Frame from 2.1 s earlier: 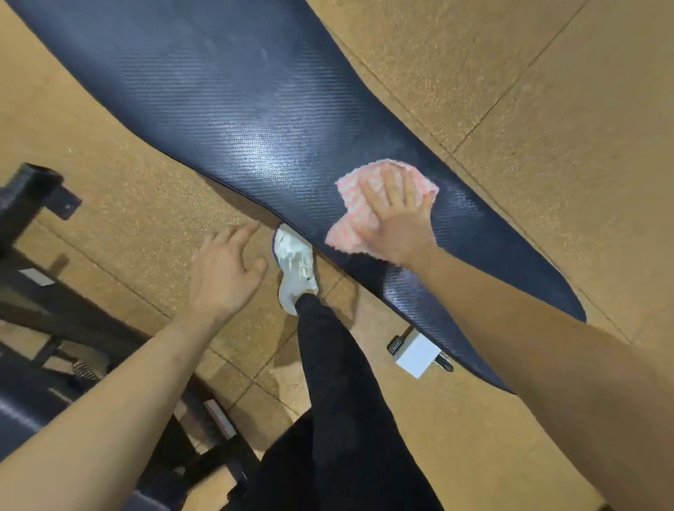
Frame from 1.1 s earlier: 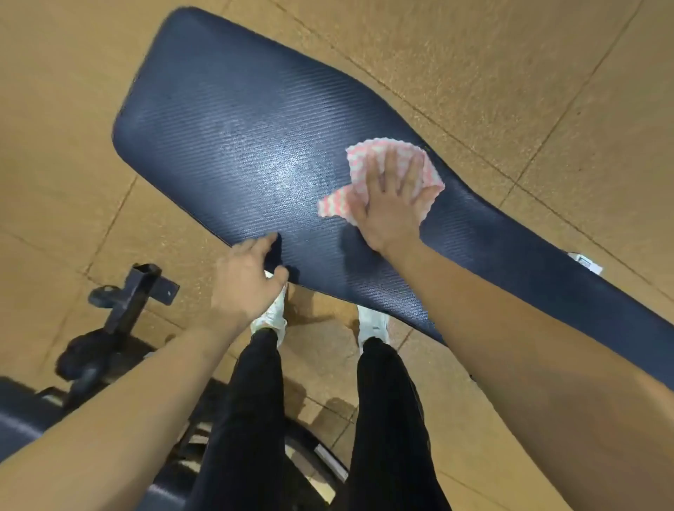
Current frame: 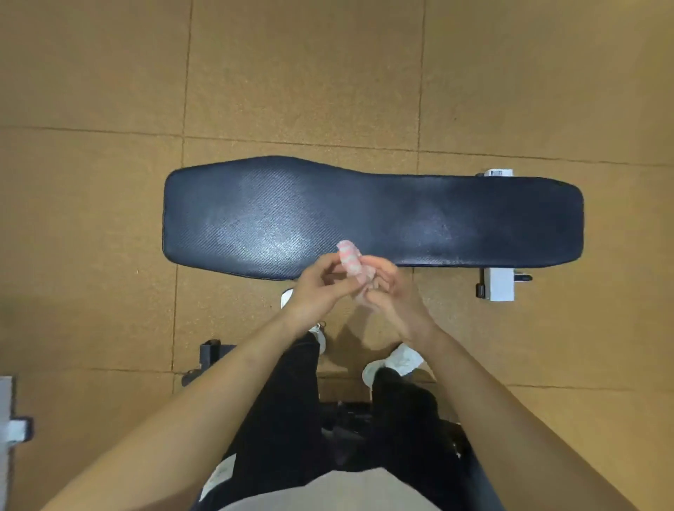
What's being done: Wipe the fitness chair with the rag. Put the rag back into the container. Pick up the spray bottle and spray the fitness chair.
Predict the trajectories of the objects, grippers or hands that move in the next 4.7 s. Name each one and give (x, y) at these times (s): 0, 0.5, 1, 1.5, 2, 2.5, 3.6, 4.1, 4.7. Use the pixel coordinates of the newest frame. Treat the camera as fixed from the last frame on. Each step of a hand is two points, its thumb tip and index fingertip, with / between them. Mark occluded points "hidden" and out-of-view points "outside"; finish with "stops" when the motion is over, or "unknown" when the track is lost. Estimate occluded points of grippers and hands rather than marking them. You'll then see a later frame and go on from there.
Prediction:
pink and white striped rag: (355, 266) (573, 355) outside outside outside outside outside outside outside
left hand: (363, 282)/(358, 265) (596, 338)/(578, 341) outside outside outside outside outside outside outside
right hand: (359, 293)/(353, 263) (590, 366)/(593, 343) outside outside outside outside outside outside outside

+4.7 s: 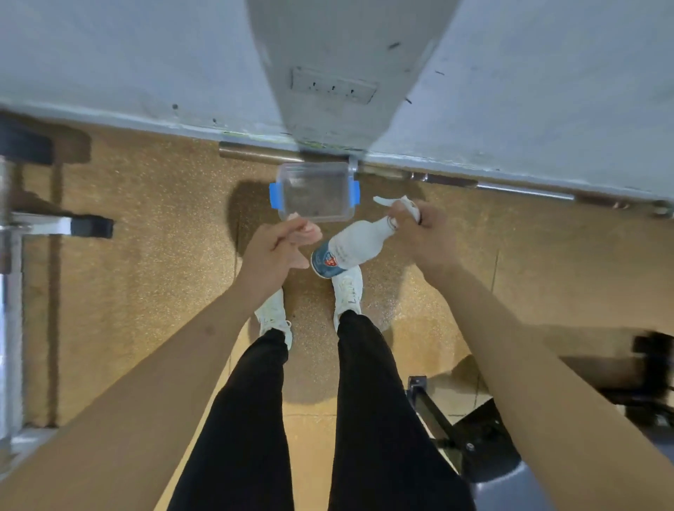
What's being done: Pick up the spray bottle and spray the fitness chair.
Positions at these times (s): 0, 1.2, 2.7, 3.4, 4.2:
pink and white striped rag: (304, 225) outside hidden hidden hidden
white and teal spray bottle: (357, 243) outside outside outside outside
left hand: (300, 238)/(320, 222) outside outside outside outside
right hand: (396, 205)/(390, 224) outside outside outside outside

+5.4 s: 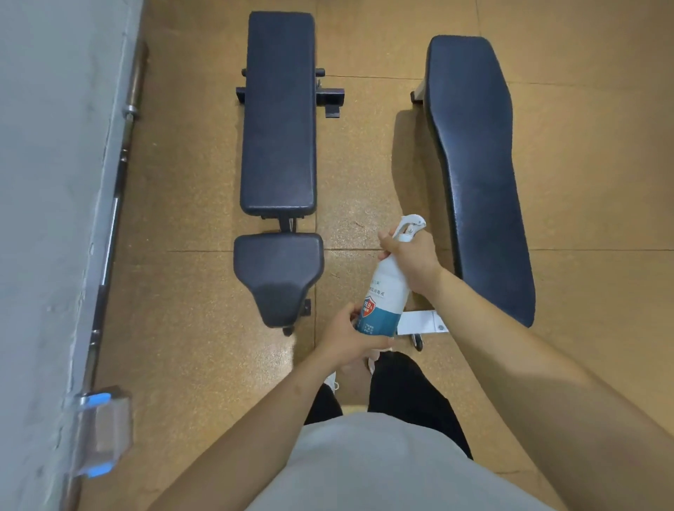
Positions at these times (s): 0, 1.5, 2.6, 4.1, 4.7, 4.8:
pink and white striped rag: (372, 358) (395, 87) outside outside (533, 2) (530, 11)
white and teal spray bottle: (388, 290) (384, 40) outside outside outside (579, 8)
left hand: (391, 343)/(369, 312) (405, 68)/(378, 76) outside outside outside (553, 5)/(543, 9)
right hand: (380, 237)/(390, 239) (365, 2)/outside outside outside outside outside/(622, 5)

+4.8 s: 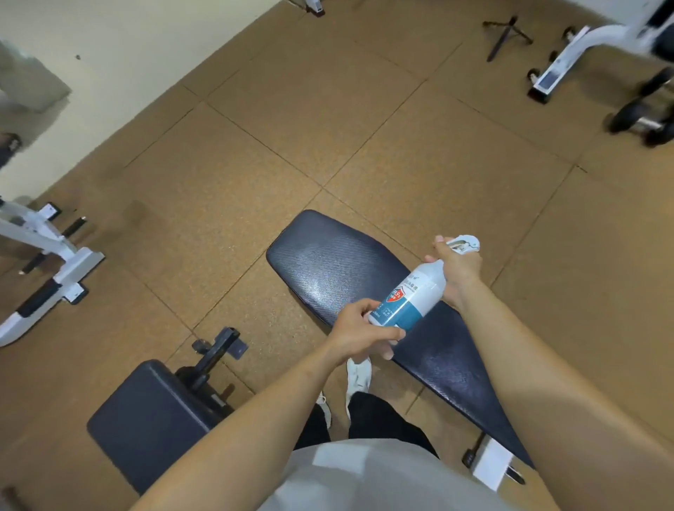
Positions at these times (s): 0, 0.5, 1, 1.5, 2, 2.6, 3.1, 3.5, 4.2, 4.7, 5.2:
pink and white striped rag: (385, 351) (405, 409) (450, 455) outside outside outside outside outside outside outside outside
white and teal spray bottle: (417, 293) (451, 360) (494, 403) (632, 493) outside outside outside outside outside outside outside
left hand: (403, 338)/(386, 318) (430, 410)/(416, 374) (480, 454)/(459, 416) outside/(590, 504) outside outside outside outside outside outside outside
right hand: (435, 238)/(442, 243) (480, 306)/(495, 316) (511, 351)/(530, 358) (642, 428)/(667, 439) outside outside outside outside outside outside outside

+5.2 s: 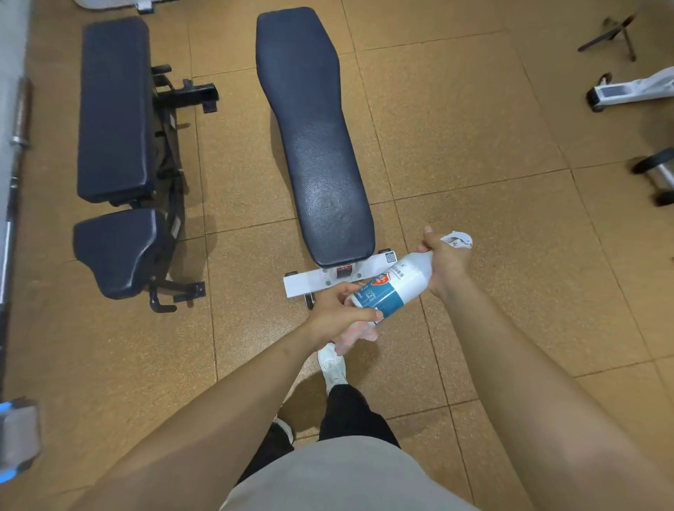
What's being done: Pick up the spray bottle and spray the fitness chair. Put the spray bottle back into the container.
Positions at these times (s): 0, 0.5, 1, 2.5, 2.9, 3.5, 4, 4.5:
pink and white striped rag: (355, 335) (313, 348) (171, 359) outside outside outside outside outside
white and teal spray bottle: (400, 283) (344, 283) (171, 289) outside outside outside outside outside
left hand: (380, 319)/(367, 295) (330, 329)/(317, 307) (177, 339)/(168, 322) outside outside outside outside outside
right hand: (420, 231)/(431, 241) (352, 230)/(363, 232) (146, 228)/(161, 231) outside outside outside outside outside

